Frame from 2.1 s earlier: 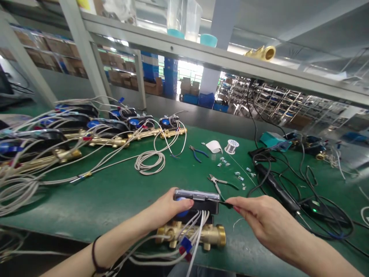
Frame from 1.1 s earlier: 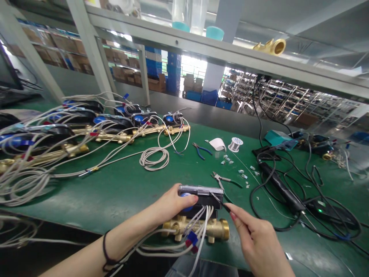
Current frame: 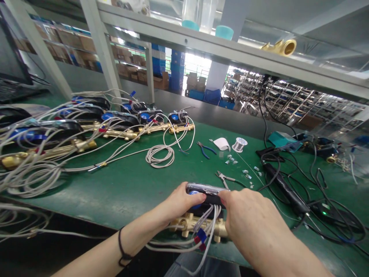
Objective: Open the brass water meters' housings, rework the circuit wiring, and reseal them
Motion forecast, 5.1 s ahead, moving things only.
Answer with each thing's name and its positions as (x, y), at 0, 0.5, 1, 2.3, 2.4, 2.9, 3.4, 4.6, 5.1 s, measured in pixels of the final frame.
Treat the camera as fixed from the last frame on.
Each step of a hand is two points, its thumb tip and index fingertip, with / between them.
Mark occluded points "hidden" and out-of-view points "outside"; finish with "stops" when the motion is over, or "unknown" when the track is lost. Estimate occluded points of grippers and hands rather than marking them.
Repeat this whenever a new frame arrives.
brass water meter with black housing and cables: (202, 213) (200, 214) (199, 212) (205, 210) (205, 210) (205, 209) (206, 211) (167, 196) (175, 190)
clear meter cover with circuit board: (205, 189) (208, 189) (208, 186) (208, 187) (208, 185) (209, 180) (207, 175) (201, 194) (209, 190)
black tweezers: hidden (213, 203) (213, 201) (235, 195) (235, 197) (235, 192) (239, 200) (289, 223) (289, 223)
left hand: (205, 197)/(202, 193) (206, 197)/(203, 191) (208, 195)/(204, 190) (208, 193)/(201, 187) (207, 193)/(200, 187) (210, 192)/(203, 184) (210, 195)/(204, 188) (178, 206)/(184, 184) (180, 211)/(192, 193)
right hand: (228, 207)/(223, 207) (231, 219)/(217, 202) (227, 218)/(216, 201) (245, 202)/(233, 198) (244, 206)/(231, 198) (235, 197)/(227, 194) (229, 171)/(227, 177) (220, 208)/(221, 180) (218, 208)/(206, 176)

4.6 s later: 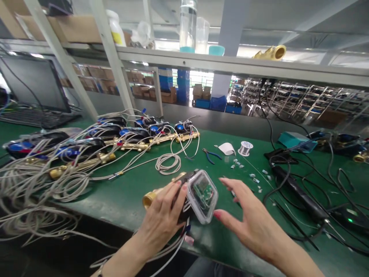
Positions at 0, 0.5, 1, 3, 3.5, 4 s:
brass water meter with black housing and cables: (172, 199) (179, 193) (181, 196) (174, 202) stops
clear meter cover with circuit board: (202, 196) (210, 193) (206, 229) (210, 229) stops
green-handled cutting pliers: (233, 183) (233, 183) (233, 183) (234, 184) (237, 195) (209, 203)
left hand: (182, 208)/(185, 186) (185, 213)/(194, 195) (180, 227)/(173, 204) (195, 252)/(200, 249) stops
right hand: (220, 209)/(221, 182) (219, 210)/(207, 180) (227, 228)/(225, 223) (237, 204)/(240, 181) (259, 210)/(248, 192) (227, 223)/(216, 218)

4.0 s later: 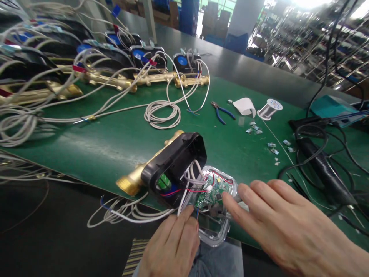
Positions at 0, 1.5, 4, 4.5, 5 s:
clear meter cover with circuit board: (213, 203) (206, 199) (213, 200) stops
black tweezers: (300, 189) (300, 189) hidden hidden (263, 226)
green-handled cutting pliers: (239, 202) hidden (237, 159) stops
left hand: (195, 228)/(198, 222) (189, 235)/(198, 223) (193, 231)/(199, 229) (192, 234)/(197, 231) (192, 233)/(196, 232)
right hand: (248, 215)/(227, 199) (208, 228)/(209, 215) unknown

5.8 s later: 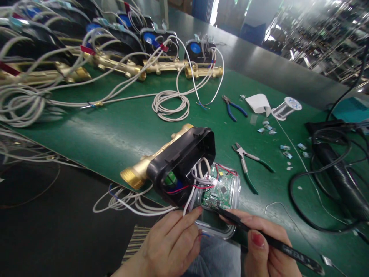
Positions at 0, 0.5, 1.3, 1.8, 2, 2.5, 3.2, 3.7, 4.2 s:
black tweezers: (262, 237) (262, 240) (266, 231) (263, 233) (264, 234) (257, 224) (261, 236) (262, 240) hidden
left hand: (196, 233)/(200, 232) (196, 233)/(200, 232) (197, 232)/(199, 230) (198, 232)/(201, 229) (201, 234)/(208, 224) (196, 234)/(205, 224) (198, 234)/(205, 224) (197, 233)/(205, 223) (196, 238)/(206, 228)
right hand: (251, 233)/(245, 225) (244, 234)/(239, 227) (255, 230)/(249, 223) (250, 230)/(243, 223) (248, 229)/(243, 223) (253, 223)/(244, 218) (250, 232)/(245, 224) (242, 232)/(237, 225) (320, 225)/(314, 205)

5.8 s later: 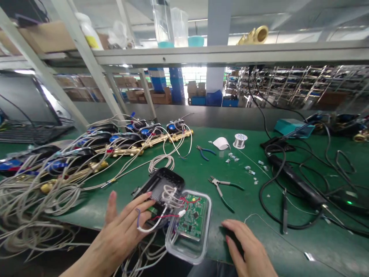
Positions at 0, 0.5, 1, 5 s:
brass water meter with black housing and cables: (159, 199) (159, 217) (195, 217) hidden
clear meter cover with circuit board: (190, 225) (202, 215) (161, 191) (190, 223)
right hand: (230, 239)/(222, 227) (206, 209)/(201, 212) (208, 209)/(198, 221) unknown

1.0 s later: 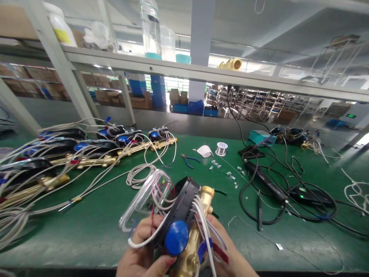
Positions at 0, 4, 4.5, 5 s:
brass water meter with black housing and cables: (184, 227) hidden hidden (221, 216)
clear meter cover with circuit board: (147, 204) (178, 236) (178, 236) (177, 228)
left hand: (168, 246)/(163, 228) outside outside (163, 273)/(161, 254)

